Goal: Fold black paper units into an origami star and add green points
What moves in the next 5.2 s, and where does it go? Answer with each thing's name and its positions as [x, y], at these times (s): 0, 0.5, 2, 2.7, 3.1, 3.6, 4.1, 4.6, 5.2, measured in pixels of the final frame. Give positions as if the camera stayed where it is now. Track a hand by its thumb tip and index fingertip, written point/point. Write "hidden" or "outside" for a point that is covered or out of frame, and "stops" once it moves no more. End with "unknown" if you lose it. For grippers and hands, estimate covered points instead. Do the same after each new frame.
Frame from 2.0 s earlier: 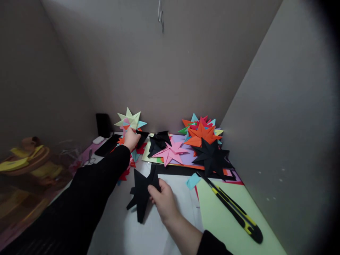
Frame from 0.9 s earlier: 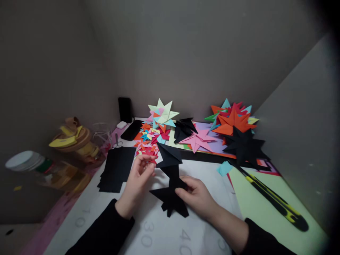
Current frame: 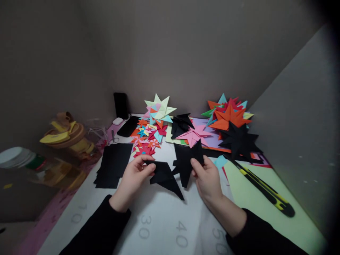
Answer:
partly assembled black origami star: [187, 160] [184, 163] [175, 171] [173, 175] stops
folded black paper unit: [165, 176] [169, 177] [167, 181] [163, 182] stops
left hand: [156, 164]/[153, 160] [157, 166]/[155, 162] [160, 167]/[156, 164] [158, 165]/[153, 163] [167, 173]/[156, 162] [164, 173]/[163, 169] [158, 174]/[163, 171] [158, 169]/[160, 170] [161, 172]/[164, 169]
right hand: [191, 159]/[193, 162] [188, 165]/[189, 168] [178, 171]/[177, 170] [172, 178]/[170, 174] [172, 181]/[168, 174] [174, 177]/[174, 179] [175, 177]/[177, 181] [174, 176]/[179, 182] [173, 178]/[173, 179]

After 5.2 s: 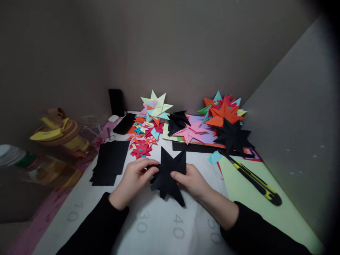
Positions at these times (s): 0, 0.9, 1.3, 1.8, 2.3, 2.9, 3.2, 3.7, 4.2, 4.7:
partly assembled black origami star: [169, 173] [170, 173] [169, 174] [169, 176] [167, 175] [168, 174] [172, 169] [173, 166] [171, 170] [171, 169]
folded black paper unit: [161, 178] [162, 178] [161, 178] [160, 181] [159, 180] [160, 179] [163, 174] [163, 171] stops
left hand: [158, 168]/[161, 165] [157, 170]/[160, 166] [156, 169]/[159, 165] [160, 171]/[157, 170] [159, 169]/[154, 168] [159, 168]/[155, 169] [156, 167]/[161, 163] [156, 168]/[156, 169] [154, 168]/[157, 167] [152, 166]/[151, 169]

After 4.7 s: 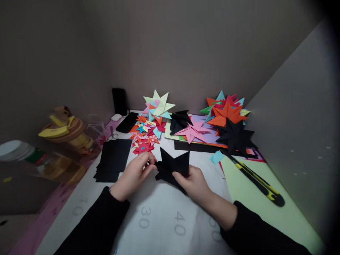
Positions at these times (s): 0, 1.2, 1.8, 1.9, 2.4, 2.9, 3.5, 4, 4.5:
partly assembled black origami star: [173, 167] [172, 170] [169, 173] [168, 173] [169, 172] [169, 170] [168, 171] [168, 172] [173, 167]
folded black paper unit: [163, 170] [164, 173] [161, 177] [160, 178] [159, 172] hidden hidden hidden hidden
left hand: [154, 164]/[153, 167] [161, 170]/[162, 173] [161, 166]/[154, 176] [162, 166]/[155, 175] [150, 157]/[142, 168] [168, 170]/[167, 174] [167, 170]/[165, 173] [167, 172]/[165, 174] [166, 166]/[163, 162]
right hand: [174, 173]/[174, 176] [175, 174]/[173, 176] [172, 171]/[177, 179] [171, 173]/[175, 180] [173, 171]/[176, 176] [171, 172]/[176, 180] [170, 174]/[171, 172] [169, 175]/[169, 172] [173, 170]/[173, 169]

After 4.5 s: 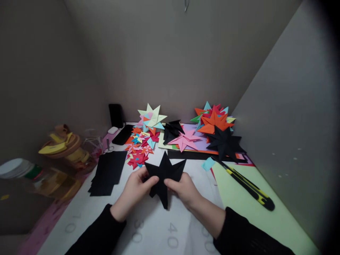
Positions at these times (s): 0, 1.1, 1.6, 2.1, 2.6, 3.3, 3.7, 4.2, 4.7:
partly assembled black origami star: [164, 176] [171, 163] [176, 160] [175, 160] [176, 160] [159, 185] [156, 195] [176, 159] [175, 162]
folded black paper unit: [173, 129] hidden hidden hidden [183, 115] [150, 162] [144, 174] [140, 178] [158, 184]
right hand: [165, 179]/[165, 178] [173, 164]/[174, 167] [178, 162]/[179, 164] [178, 162]/[179, 164] [178, 161]/[180, 165] [162, 186]/[159, 180] [158, 197]/[156, 196] [177, 163]/[181, 165] [174, 168]/[175, 168]

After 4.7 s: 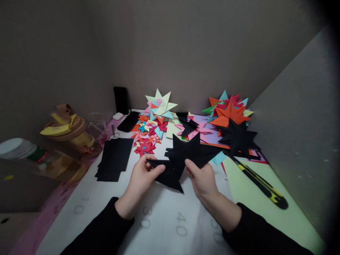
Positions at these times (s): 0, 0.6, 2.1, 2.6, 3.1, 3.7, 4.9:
partly assembled black origami star: [187, 154] [179, 163] [176, 169] [176, 169] [175, 170] [174, 171] [177, 167]
folded black paper unit: [168, 174] [168, 176] [168, 183] [168, 182] [167, 182] [166, 182] [168, 174]
left hand: [165, 166]/[155, 161] [166, 166]/[156, 160] [168, 171]/[164, 168] [164, 165]/[161, 169] [165, 164]/[161, 167] stops
right hand: [186, 160]/[186, 159] [178, 169]/[179, 156] [176, 169]/[176, 161] [177, 169]/[178, 159] [175, 169]/[177, 157] [175, 170]/[176, 166] [176, 170]/[177, 158]

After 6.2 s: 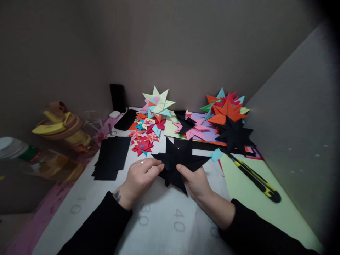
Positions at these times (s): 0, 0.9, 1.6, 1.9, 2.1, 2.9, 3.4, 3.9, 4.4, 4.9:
folded black paper unit: [168, 170] [166, 169] [165, 171] [165, 174] [165, 173] [165, 170] [162, 169] [157, 171] [159, 170] [162, 172]
left hand: [159, 169]/[164, 169] [158, 164]/[158, 160] [157, 162]/[153, 162] [157, 158]/[152, 158] [157, 159]/[161, 158] [161, 162]/[162, 158] [155, 158]/[157, 156] [149, 156]/[148, 156] [154, 163]/[156, 160] [157, 170]/[160, 163]
right hand: [177, 164]/[178, 151] [177, 165]/[178, 153] [176, 166]/[178, 153] [175, 167]/[177, 154] [175, 166]/[178, 153] [176, 166]/[178, 154] [177, 165]/[178, 155] [178, 165]/[179, 154] [178, 165]/[177, 160] [178, 167]/[177, 163]

